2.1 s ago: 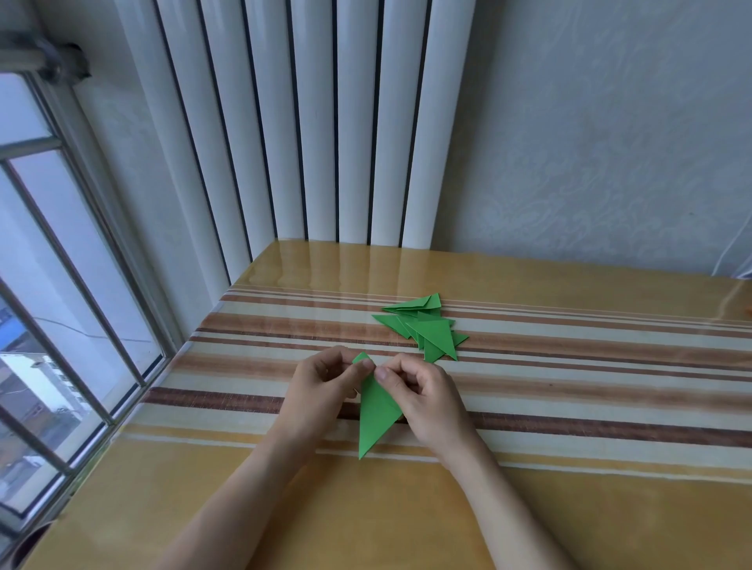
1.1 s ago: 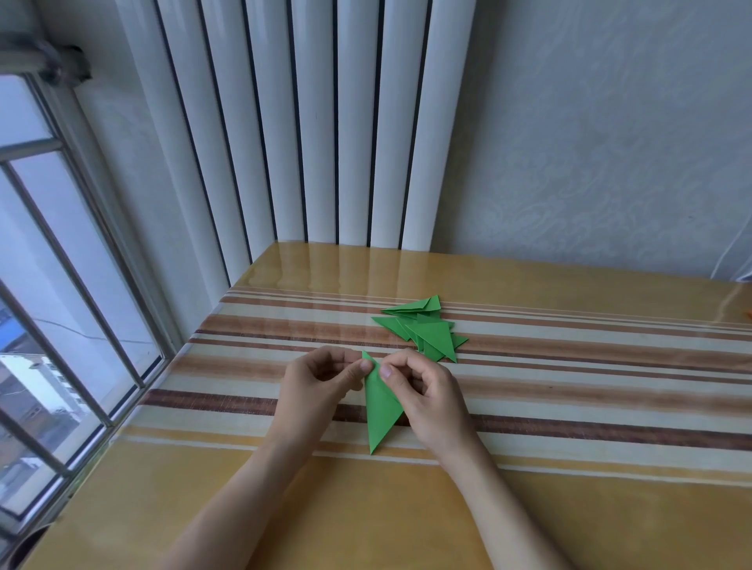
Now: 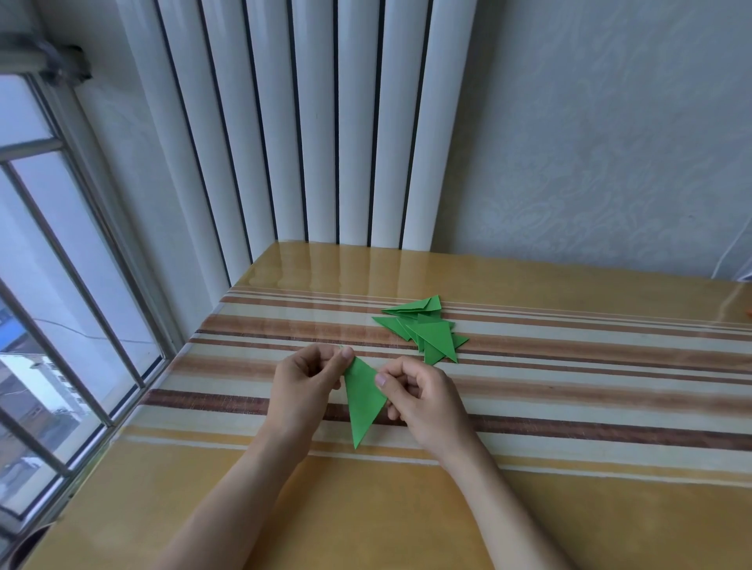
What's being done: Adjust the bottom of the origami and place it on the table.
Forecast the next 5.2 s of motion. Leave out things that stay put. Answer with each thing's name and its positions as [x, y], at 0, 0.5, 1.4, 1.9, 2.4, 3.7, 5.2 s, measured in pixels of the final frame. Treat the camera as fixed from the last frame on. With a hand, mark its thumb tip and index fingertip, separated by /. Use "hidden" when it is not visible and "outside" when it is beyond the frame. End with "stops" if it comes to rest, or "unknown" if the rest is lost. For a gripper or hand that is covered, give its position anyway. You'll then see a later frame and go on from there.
green origami paper piece: [363, 397] [375, 395] [378, 426] [384, 407] [375, 418] [384, 410] [387, 422]
left hand: [351, 350]/[350, 366] [374, 375]/[364, 355] [388, 386]/[372, 372] [404, 438]/[388, 360] [363, 386]/[380, 371] [356, 373]/[359, 374] [369, 380]/[365, 371]
right hand: [380, 375]/[375, 382] [391, 366]/[387, 374] [384, 367]/[379, 385] [394, 374]/[394, 377] [391, 380]/[391, 385] [391, 373]/[383, 365] [377, 382]/[383, 391]

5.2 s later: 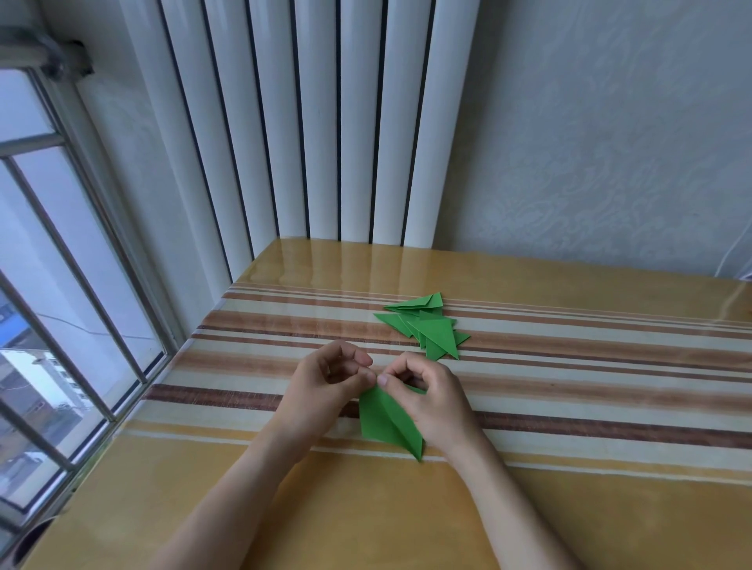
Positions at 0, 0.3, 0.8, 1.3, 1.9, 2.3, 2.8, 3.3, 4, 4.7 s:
green origami paper piece: [389, 418] [378, 397] [391, 388] [400, 385] [391, 366] [390, 369] [393, 393] [385, 401] [387, 404] [394, 392]
left hand: [371, 376]/[367, 367] [352, 363]/[356, 361] [344, 374]/[368, 363] [368, 385]/[368, 381] [361, 367]/[362, 358] [365, 370]/[369, 369] [373, 374]/[377, 384] [368, 374]/[367, 385] [369, 374]/[365, 387] [364, 368]/[362, 378]
right hand: [379, 378]/[384, 387] [395, 363]/[395, 377] [407, 359]/[400, 365] [410, 355]/[401, 361] [400, 355]/[406, 370] [396, 357]/[405, 370] [390, 363]/[392, 364] [386, 373]/[389, 380] [389, 369]/[386, 379] [403, 359]/[401, 373]

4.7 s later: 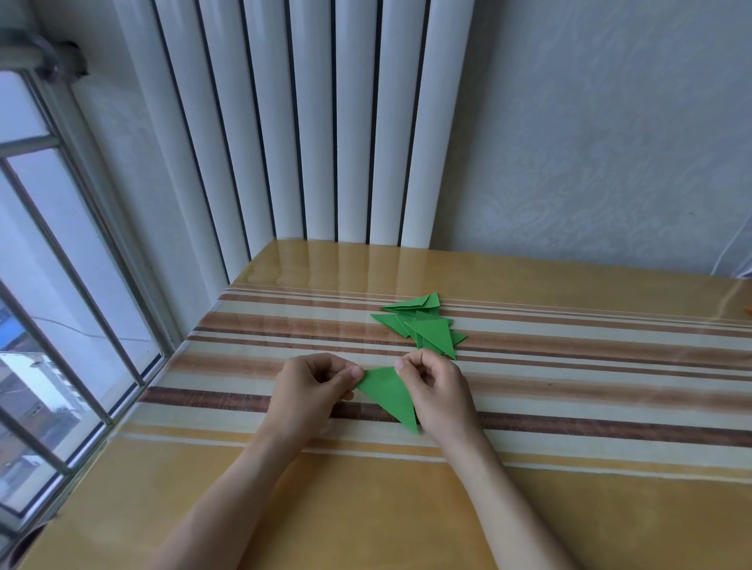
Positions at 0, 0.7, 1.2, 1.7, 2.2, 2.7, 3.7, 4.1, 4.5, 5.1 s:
green origami paper piece: [390, 393] [379, 382] [377, 383] [379, 411] [373, 404] [370, 398] [360, 381] [354, 374] [350, 371] [362, 385]
left hand: [360, 368]/[358, 379] [338, 363]/[348, 360] [365, 356]/[363, 370] [370, 370]/[366, 383] [364, 363]/[363, 376] [368, 361]/[357, 379] [365, 366]/[364, 375] [358, 359]/[360, 367] [352, 356]/[357, 360] [370, 370]/[372, 378]
right hand: [399, 359]/[397, 373] [363, 393]/[370, 381] [391, 370]/[390, 375] [381, 372]/[383, 383] [378, 371]/[382, 385] [379, 373]/[380, 384] [385, 371]/[383, 381] [390, 368]/[389, 379] [396, 365]/[395, 378] [380, 371]/[380, 381]

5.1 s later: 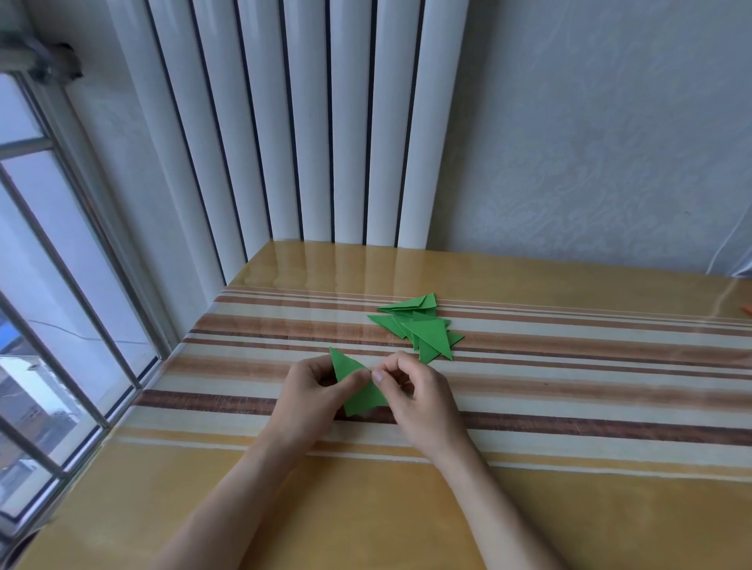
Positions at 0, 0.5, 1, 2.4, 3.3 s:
green origami paper piece: [358, 387] [366, 399] [369, 405] [357, 371] [354, 352]
left hand: [366, 371]/[368, 379] [354, 357]/[352, 369] [363, 362]/[361, 373] [345, 350]/[344, 373] [346, 357]/[345, 367]
right hand: [376, 373]/[376, 382] [377, 375]/[377, 385] [372, 372]/[377, 384] [397, 364]/[394, 377] [394, 368]/[394, 383]

